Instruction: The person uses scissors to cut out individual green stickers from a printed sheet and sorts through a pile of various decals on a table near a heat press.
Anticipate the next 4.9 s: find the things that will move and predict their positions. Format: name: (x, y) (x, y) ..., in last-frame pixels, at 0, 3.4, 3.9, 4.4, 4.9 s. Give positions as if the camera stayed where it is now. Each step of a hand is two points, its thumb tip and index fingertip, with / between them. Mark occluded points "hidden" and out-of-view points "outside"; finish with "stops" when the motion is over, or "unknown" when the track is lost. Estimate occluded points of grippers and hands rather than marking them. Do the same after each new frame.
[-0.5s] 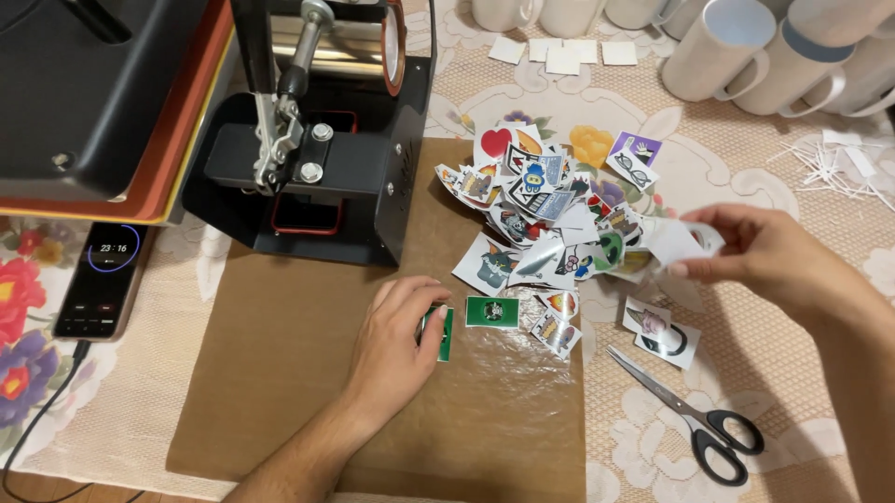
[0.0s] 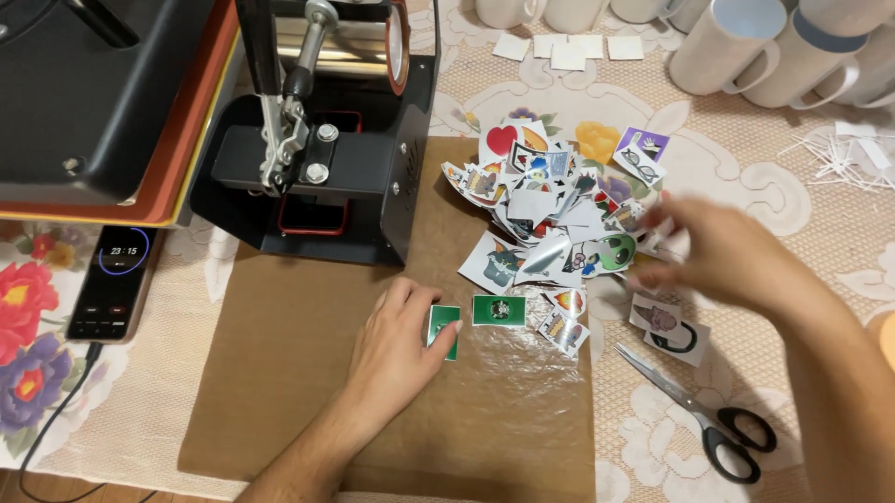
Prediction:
black-handled scissors: (696, 408) hidden (600, 338) (658, 339) (616, 354)
green logo sticker: (443, 330) (448, 329) (526, 341) (578, 330) (548, 353)
left hand: (453, 327)/(439, 303) (449, 339)/(455, 285) (535, 342)/(528, 337) (523, 313)/(528, 275) (567, 361)/(565, 349)

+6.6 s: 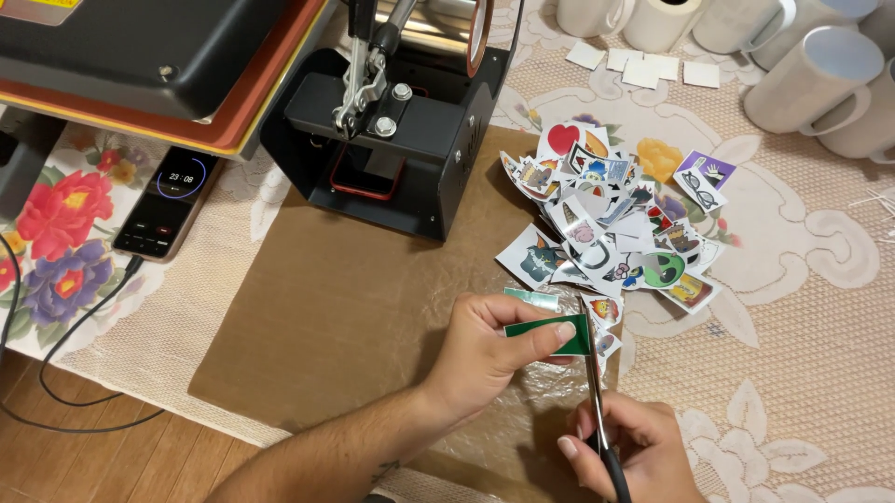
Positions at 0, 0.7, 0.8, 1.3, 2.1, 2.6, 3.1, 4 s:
left hand: (570, 332)/(569, 330) (569, 331)/(568, 330) (569, 331)/(566, 329) (569, 331)/(566, 329) (569, 331)/(565, 329) (568, 332)/(567, 329) (569, 325)/(567, 329) (563, 319)/(592, 299)
right hand: (559, 442)/(586, 444) (560, 440)/(585, 442) (560, 440)/(585, 442) (559, 439)/(584, 442) (557, 435)/(584, 442) (558, 432)/(584, 440) (566, 421)/(585, 432) (568, 419)/(588, 433)

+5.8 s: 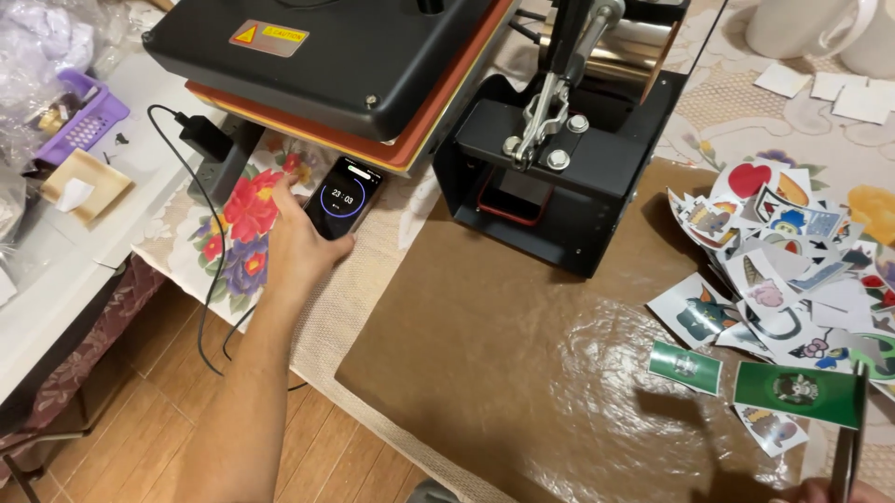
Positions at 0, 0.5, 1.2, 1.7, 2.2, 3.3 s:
smartphone: (338, 204) (377, 269) (369, 242) stops
left hand: (355, 246)/(297, 180) (385, 301)/(335, 264) (380, 285)/(334, 232) (391, 260)/(369, 180) (380, 275)/(350, 213) (360, 285)/(330, 216)

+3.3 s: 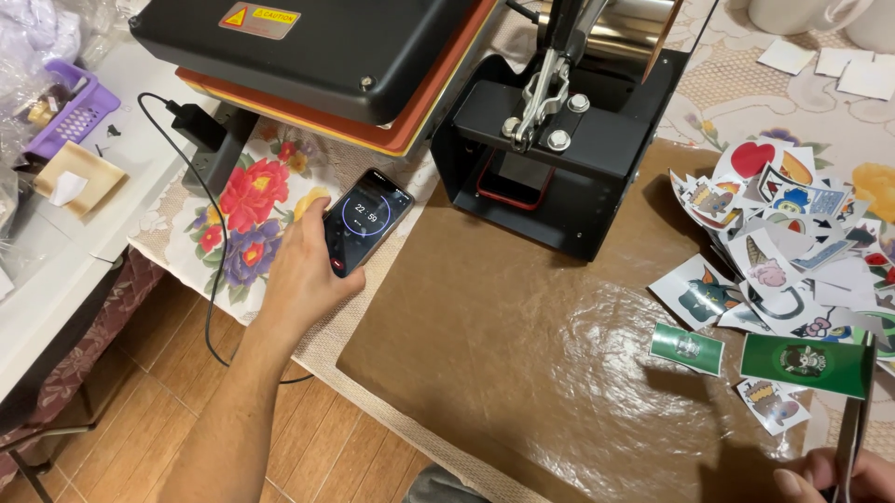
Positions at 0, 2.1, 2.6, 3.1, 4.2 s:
smartphone: (361, 224) (379, 279) (383, 275) (382, 270) (378, 262)
left hand: (358, 272)/(325, 202) (380, 314)/(334, 320) (382, 311)/(338, 314) (379, 306)/(336, 310) (379, 302)/(334, 299)

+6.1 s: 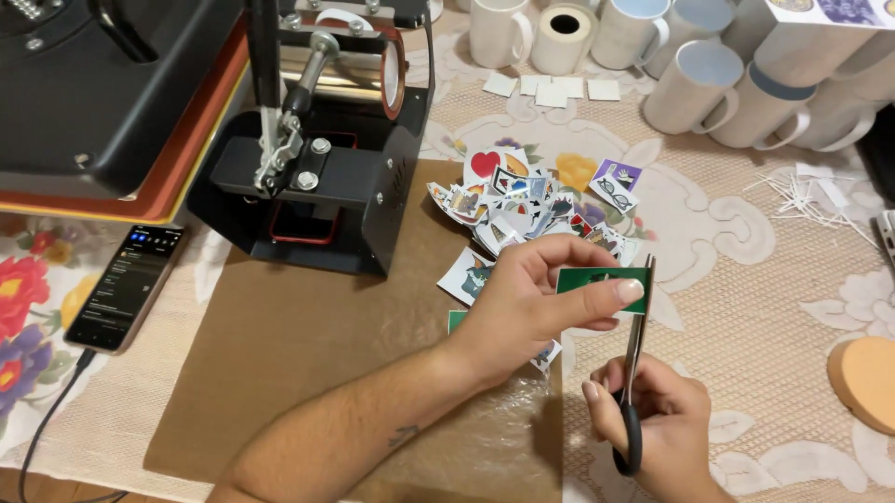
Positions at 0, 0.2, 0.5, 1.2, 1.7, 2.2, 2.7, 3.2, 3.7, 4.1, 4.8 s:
black-handled scissors: (631, 374) (632, 373) (632, 376) (632, 375) (627, 372) (637, 358) (743, 320) (717, 314) (702, 314) (890, 263) (677, 356)
green logo sticker: (603, 289) (604, 288) (600, 290) (600, 289) (591, 288) (586, 281) (593, 294) (600, 304) (603, 306) (602, 285) (590, 280)
left hand: (626, 291)/(619, 276) (617, 280)/(613, 274) (614, 279)/(602, 282) (614, 278)/(601, 281) (611, 276)/(591, 281) (601, 267)/(583, 273) (609, 279)/(592, 287) (617, 290)/(602, 298) (618, 293)/(606, 300) (609, 279)/(608, 283) (606, 294)/(605, 290)
right hand: (587, 388)/(612, 400) (589, 387)/(613, 398) (588, 391)/(614, 402) (589, 389)/(614, 404) (584, 388)/(608, 399) (593, 374)/(615, 385) (667, 331)/(699, 343) (650, 327)/(681, 335) (645, 324)/(672, 329) (843, 230)/(879, 238) (637, 371)/(655, 357)

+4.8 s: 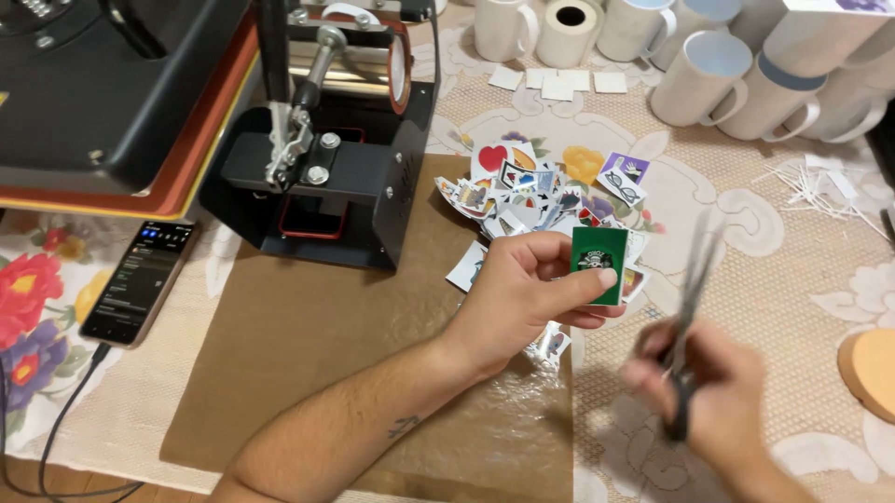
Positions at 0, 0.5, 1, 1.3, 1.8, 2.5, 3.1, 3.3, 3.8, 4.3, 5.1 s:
black-handled scissors: (682, 342) (614, 357) (624, 351) (627, 350) stops
left hand: (613, 279)/(611, 276) (597, 280)/(534, 313) (602, 287)/(545, 317) (610, 291)/(593, 322) (608, 290)/(583, 325) (608, 289)/(592, 319) (605, 286)/(584, 312) (606, 289)/(590, 309) (606, 290)/(574, 313) (607, 288)/(589, 306) (607, 286)/(581, 308)
right hand: (643, 358)/(660, 344) (563, 380)/(590, 377) (569, 374)/(595, 375) (574, 375)/(597, 372) (573, 376)/(602, 373) (575, 373)/(603, 373) (574, 378)/(604, 376) (573, 378)/(604, 378) (570, 377)/(603, 382) (569, 374)/(603, 381) (570, 368)/(600, 378)

